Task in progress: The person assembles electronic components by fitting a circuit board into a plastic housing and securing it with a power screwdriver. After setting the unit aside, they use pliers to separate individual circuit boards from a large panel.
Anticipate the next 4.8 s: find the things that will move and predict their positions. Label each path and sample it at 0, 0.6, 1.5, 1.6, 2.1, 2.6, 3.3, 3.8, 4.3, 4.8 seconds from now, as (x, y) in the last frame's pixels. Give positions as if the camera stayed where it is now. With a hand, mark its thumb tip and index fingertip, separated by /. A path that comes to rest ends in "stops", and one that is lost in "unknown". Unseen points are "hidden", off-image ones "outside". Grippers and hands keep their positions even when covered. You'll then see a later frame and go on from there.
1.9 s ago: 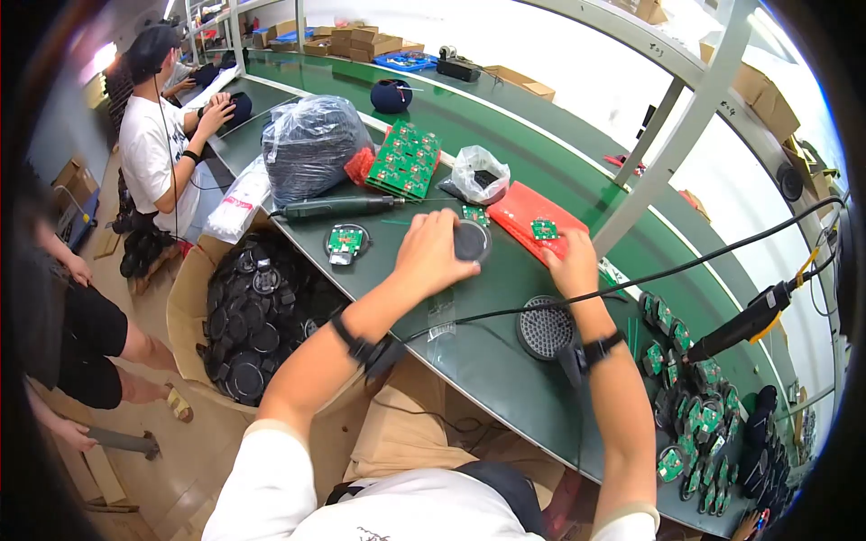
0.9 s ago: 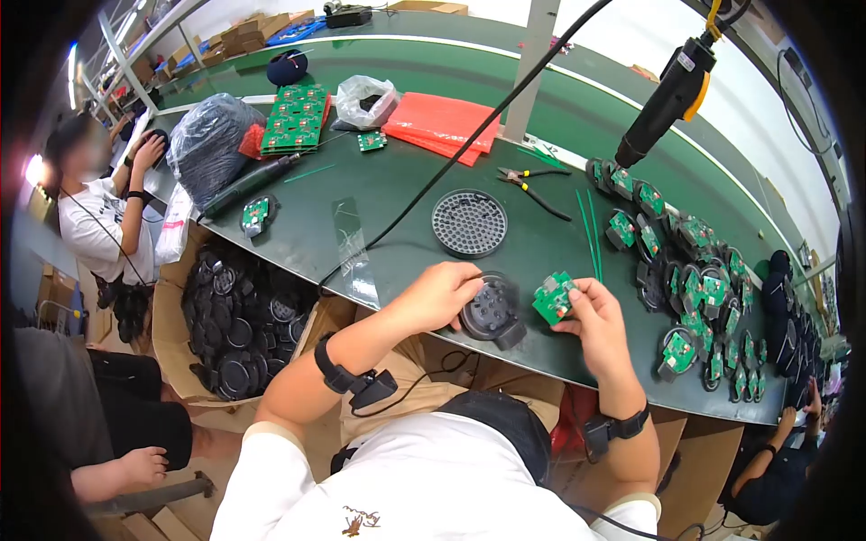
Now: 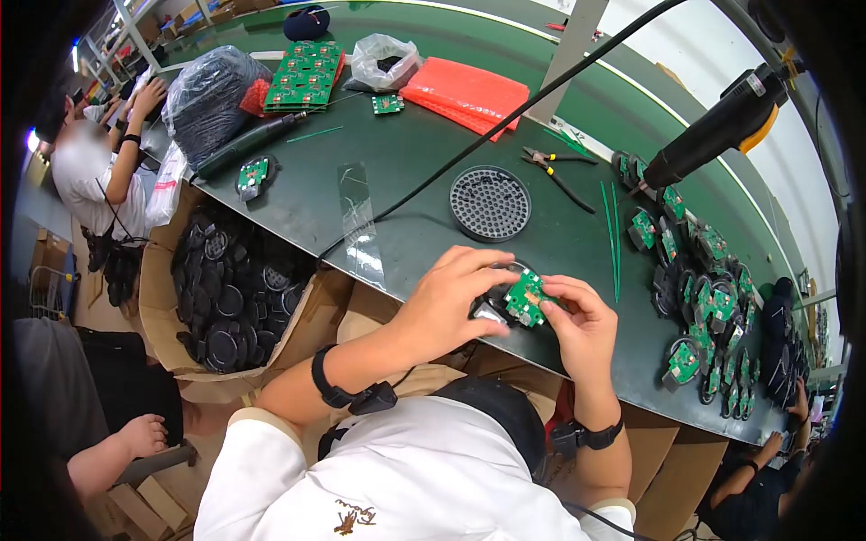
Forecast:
round black plastic housing: (498, 300) (505, 297) (503, 295) (504, 295) (525, 302) (529, 305) (534, 311) (529, 315) (525, 327) (528, 326)
small green circuit board: (528, 298) (524, 285) (511, 291) (514, 290) (530, 286) hidden hidden hidden hidden hidden
left hand: (498, 327)/(515, 274) (507, 315)/(505, 271) (484, 322)/(500, 279) (485, 320)/(500, 284) (506, 308)/(517, 280) (506, 306)/(525, 280) (506, 303)/(530, 281) (510, 327)/(542, 265) (511, 364)/(537, 268) (516, 366)/(539, 268)
right hand: (545, 305)/(545, 286) (528, 303)/(542, 270) (523, 309)/(530, 282) (522, 313)/(527, 284) (537, 315)/(535, 287) (536, 318)/(536, 288) (535, 322)/(540, 292) (521, 349)/(531, 308) stops

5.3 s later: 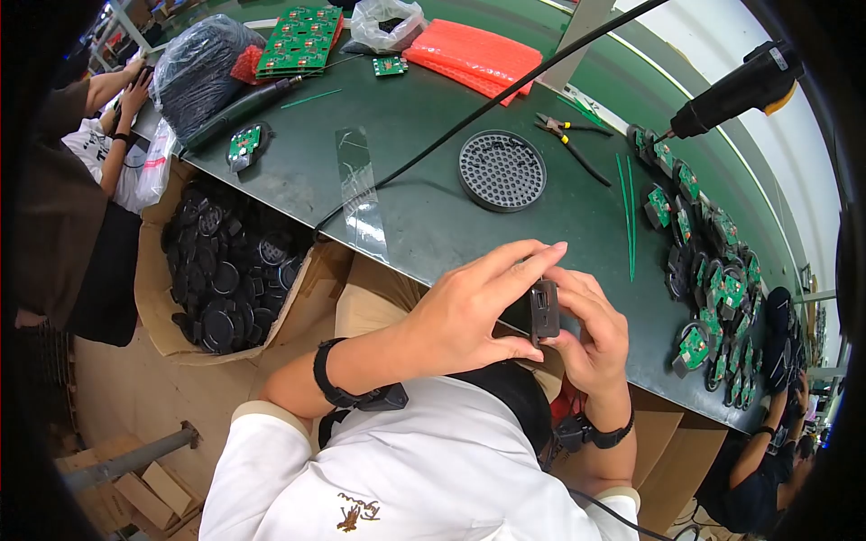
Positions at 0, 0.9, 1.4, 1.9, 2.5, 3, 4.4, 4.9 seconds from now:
round black plastic housing: (544, 308) (544, 315) (544, 321) (542, 313) (543, 315) (538, 282) (556, 297) (555, 302)
left hand: (531, 357)/(558, 247) (538, 365)/(560, 250) (539, 372)/(562, 257) (541, 369)/(553, 244) (545, 376)/(557, 249) (526, 301)/(533, 241) (516, 283)/(544, 265) (518, 282)/(546, 268)
right hand: (537, 338)/(550, 285) (536, 353)/(550, 289) (538, 362)/(549, 297) (539, 356)/(546, 290) (542, 362)/(549, 291) (533, 314)/(538, 269) (564, 307)/(563, 274) (564, 306)/(564, 283)

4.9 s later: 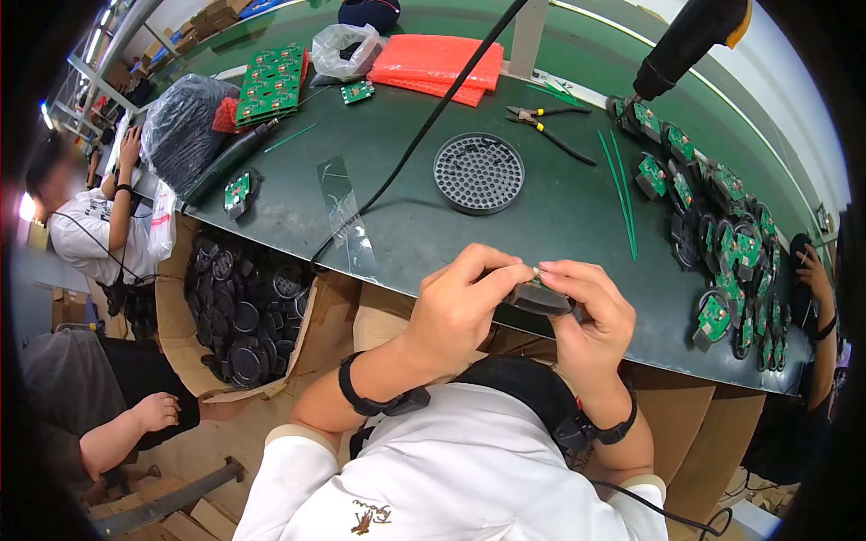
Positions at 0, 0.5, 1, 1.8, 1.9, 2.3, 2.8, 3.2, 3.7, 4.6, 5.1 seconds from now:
round black plastic housing: (541, 298) (539, 303) (534, 311) (517, 291) (507, 275) (504, 290) (501, 298) (494, 303) (497, 296) (548, 332) (543, 322)
small green circuit board: hidden (538, 283) (538, 291) (533, 281) (523, 271) (527, 296) (523, 303) (517, 310) (522, 300) hidden hidden
left hand: (501, 283)/(524, 265) (501, 290)/(528, 270) (500, 294)/(527, 278) (526, 331)/(503, 221) (514, 324)/(497, 218) (511, 333)/(513, 248) (501, 336)/(509, 254) (499, 343)/(507, 258) (509, 362)/(503, 228) (537, 378)/(560, 258) (539, 379)/(552, 253)
right hand: (555, 300)/(546, 277) (557, 304)/(547, 282) (554, 311)/(545, 293) (539, 316)/(537, 297) (525, 333)/(523, 298) (520, 337)/(538, 281) (517, 345)/(533, 292) (509, 353)/(525, 304) (507, 349)/(523, 291) (545, 367)/(547, 314) (542, 362)/(541, 313)

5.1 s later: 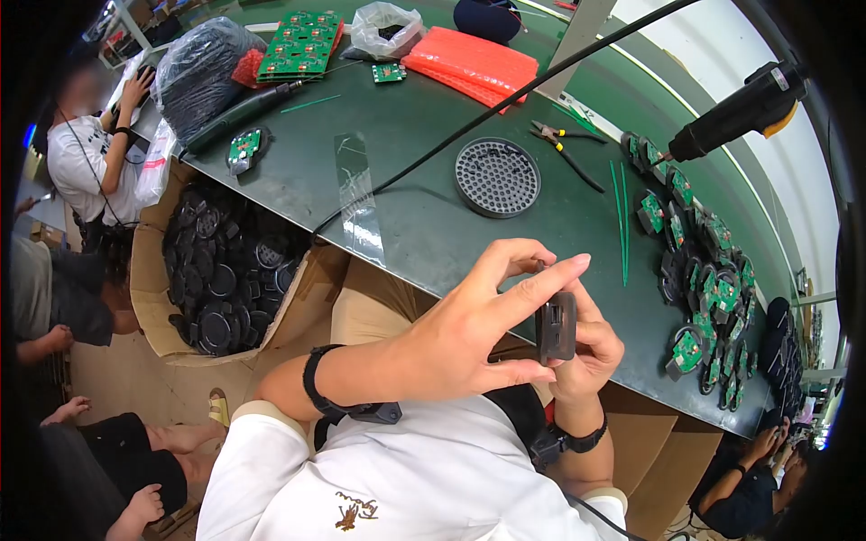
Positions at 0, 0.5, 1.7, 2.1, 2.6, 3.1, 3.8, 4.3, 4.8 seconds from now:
round black plastic housing: (556, 326) (550, 330) (529, 301) (534, 293) (533, 287) (534, 287) (533, 285) (549, 301) (550, 317)
left hand: (545, 380)/(581, 264) (541, 383)/(571, 272) (524, 336)/(537, 285) (520, 341)/(527, 285) (520, 335)/(526, 277) (522, 335)/(529, 277) (522, 319)/(532, 271) (553, 327)/(548, 272) (557, 325)/(551, 286)
right hand: (547, 364)/(552, 318) (541, 368)/(548, 324) (557, 307)/(550, 294) (554, 316)/(546, 289) (550, 314)/(544, 287) (551, 311)/(546, 289) (553, 303)/(551, 285) (557, 313)/(557, 287) (549, 323)/(561, 292)

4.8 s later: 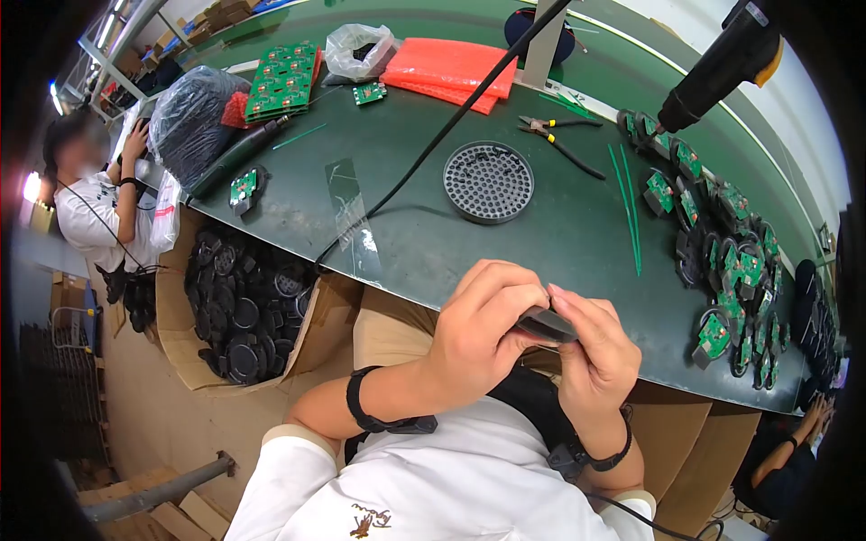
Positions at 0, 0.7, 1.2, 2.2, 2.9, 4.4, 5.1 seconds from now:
round black plastic housing: (545, 325) (547, 333) (542, 331) (537, 321) (532, 323) (533, 330) (512, 296)
small green circuit board: hidden hidden hidden hidden hidden (536, 297) (513, 299)
left hand: (555, 332)/(542, 294) (554, 336)/(546, 300) (554, 338)/(537, 305) (555, 345)/(535, 299) (543, 343)/(523, 301) (547, 346)/(539, 311) (500, 333)/(505, 324)
right hand: (549, 330)/(554, 297) (548, 333)/(553, 301) (545, 337)/(549, 307) (544, 331)/(554, 305) (559, 327)/(554, 313) (557, 331)/(557, 320) (533, 333)/(526, 305)

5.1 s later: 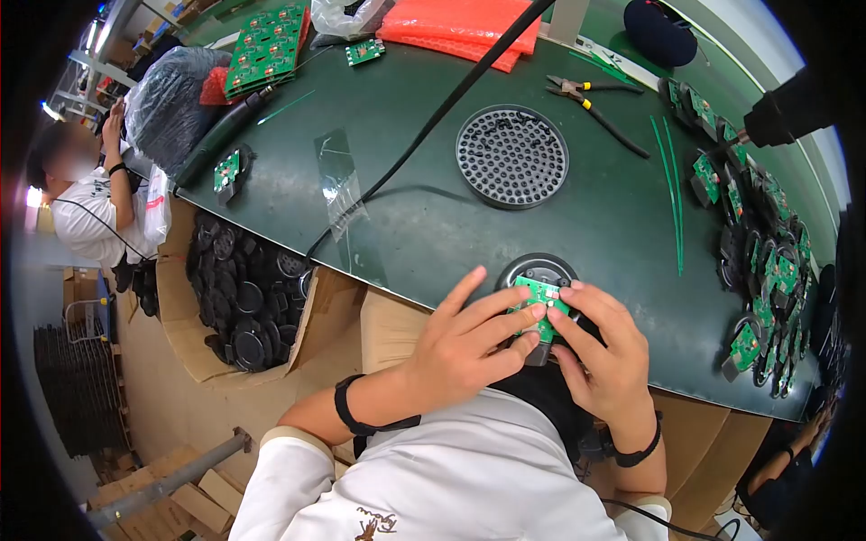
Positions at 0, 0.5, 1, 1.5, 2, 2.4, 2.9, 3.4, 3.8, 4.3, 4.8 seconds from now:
round black plastic housing: (539, 300) (538, 302) (552, 288) (558, 287) (558, 287) (558, 287) (558, 287) (558, 287) (558, 287) (560, 284) (560, 280)
small green circuit board: (540, 304) (538, 306) (552, 288) (561, 283) stops
black and yellow power screwdriver: (792, 105) (792, 105) (792, 105) (792, 105) hidden hidden (822, 183) (763, 187) (759, 200) (745, 207) (721, 202)
left hand: (522, 345)/(529, 337) (502, 352)/(527, 326) (525, 350)/(541, 309) (524, 272)/(532, 244) (532, 141)/(528, 132) (530, 162)/(527, 158) (538, 240)/(542, 233) (544, 266)/(553, 247) (549, 267)/(558, 249) (555, 352)/(562, 290) (550, 346)/(557, 294)
right hand: (560, 345)/(556, 317) (560, 345)/(555, 314) (573, 326)/(581, 295) (682, 268)/(715, 213) unknown

